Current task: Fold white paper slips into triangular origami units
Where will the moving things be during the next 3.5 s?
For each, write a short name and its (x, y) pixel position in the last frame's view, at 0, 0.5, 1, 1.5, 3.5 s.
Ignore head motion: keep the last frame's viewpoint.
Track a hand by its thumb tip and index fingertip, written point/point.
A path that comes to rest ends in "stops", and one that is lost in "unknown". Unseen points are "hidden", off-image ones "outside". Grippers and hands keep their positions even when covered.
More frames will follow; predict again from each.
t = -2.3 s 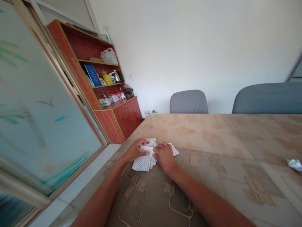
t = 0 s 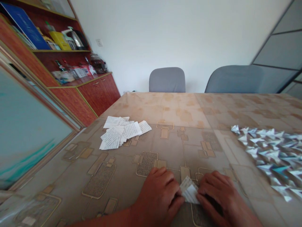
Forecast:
left hand: (182, 198)/(178, 198) (181, 192)/(175, 192) (183, 190)/(174, 191) (181, 190)/(177, 189) (188, 189)/(179, 193)
right hand: (199, 195)/(201, 205) (196, 184)/(200, 193) (195, 182)/(200, 192) (195, 183)/(199, 193) (194, 191)/(205, 199)

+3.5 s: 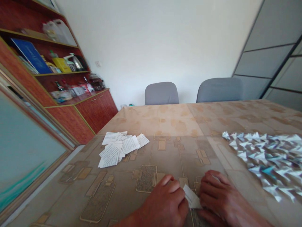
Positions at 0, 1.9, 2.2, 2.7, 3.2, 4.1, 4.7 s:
white printed paper slip: (192, 197) (190, 176) (194, 180) (190, 184) (189, 184) (183, 176) (187, 178)
left hand: (188, 201)/(180, 207) (188, 179)/(184, 183) (190, 182)/(185, 189) (190, 188)/(182, 198) (189, 190)/(185, 198) (185, 186)/(185, 190) (184, 178)/(185, 183)

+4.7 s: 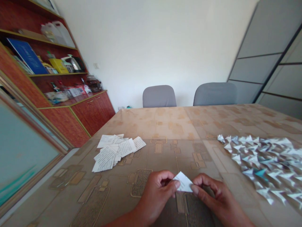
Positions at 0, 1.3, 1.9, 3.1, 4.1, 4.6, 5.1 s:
left hand: (180, 182)/(181, 187) (180, 187)/(177, 192) (179, 186)/(178, 186) (178, 186)/(178, 184) (176, 184)/(176, 189) (177, 181)/(173, 183) (184, 189)/(181, 190)
right hand: (192, 185)/(195, 196) (192, 185)/(194, 194) (192, 185)/(195, 196) (191, 184)/(192, 191) (201, 189)/(190, 187) (199, 190)/(188, 176) (190, 191)/(187, 179)

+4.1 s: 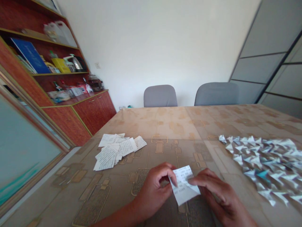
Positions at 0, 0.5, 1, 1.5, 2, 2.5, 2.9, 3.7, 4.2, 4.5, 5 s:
white printed paper slip: (184, 185) (186, 180) (188, 182) (189, 181) (188, 179) (188, 183) (189, 184) (190, 188) stops
left hand: (177, 184)/(177, 189) (178, 181)/(174, 182) (184, 189)/(182, 189) (182, 181)/(177, 190) (184, 180)/(182, 181) (183, 179)/(181, 182) (185, 181)/(180, 186) (185, 184)/(181, 188) (185, 184)/(180, 188) (184, 184)/(181, 186) (185, 187)/(184, 174)
right hand: (202, 189)/(191, 187) (200, 190)/(189, 176) (191, 191)/(188, 179) (192, 190)/(189, 198) (196, 192)/(193, 200) (198, 182)/(194, 180) (196, 184)/(192, 181) (198, 190)/(194, 174) (198, 185)/(193, 172) (202, 185)/(195, 174) (201, 185)/(195, 178)

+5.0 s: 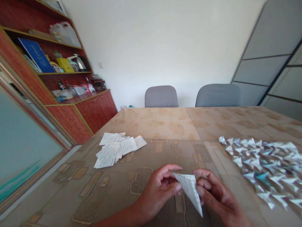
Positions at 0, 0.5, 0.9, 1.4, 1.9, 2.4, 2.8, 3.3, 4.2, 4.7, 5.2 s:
white printed paper slip: (190, 188) (186, 190) (187, 193) (188, 192) (186, 184) (185, 184) (185, 184) (186, 181) (187, 184) stops
left hand: (183, 187)/(182, 174) (171, 183)/(180, 185) (182, 198)/(176, 202) (183, 200)/(179, 200) (177, 189)/(177, 192) (175, 188)/(175, 190) (175, 189)/(175, 190) (189, 197)/(191, 195) (183, 203)/(183, 199) (181, 202)/(180, 201) (178, 203)/(178, 202)
right hand: (199, 185)/(193, 178) (198, 188)/(192, 189) (196, 194)/(187, 193) (199, 196)/(188, 195) (195, 183)/(198, 193) (193, 182)/(197, 190) (192, 182)/(198, 189) (193, 182)/(199, 188) (200, 195)/(201, 202) (194, 190)/(189, 188) (203, 185)/(198, 189)

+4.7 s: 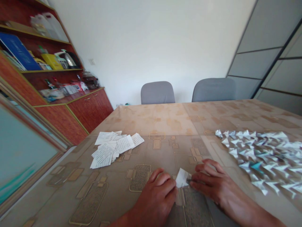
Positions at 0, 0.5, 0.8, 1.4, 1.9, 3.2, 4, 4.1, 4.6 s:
white printed paper slip: (183, 178) (185, 179) (183, 179) (184, 178) (184, 177) (188, 174) (186, 181) (187, 183) (187, 185)
left hand: (180, 196)/(179, 195) (178, 197)/(177, 196) (176, 194)/(180, 194) (182, 183)/(174, 192) (182, 186)/(178, 195) (180, 180)/(181, 192) (182, 188)/(184, 175) (181, 191)/(184, 174) (182, 194)/(186, 176)
right hand: (193, 184)/(188, 181) (201, 178)/(197, 181) (193, 180)/(193, 181) (191, 181)/(192, 182) (193, 180)/(196, 185) (195, 176)/(198, 187) (193, 178)/(191, 176) (194, 177)/(191, 171) (191, 181)/(190, 180)

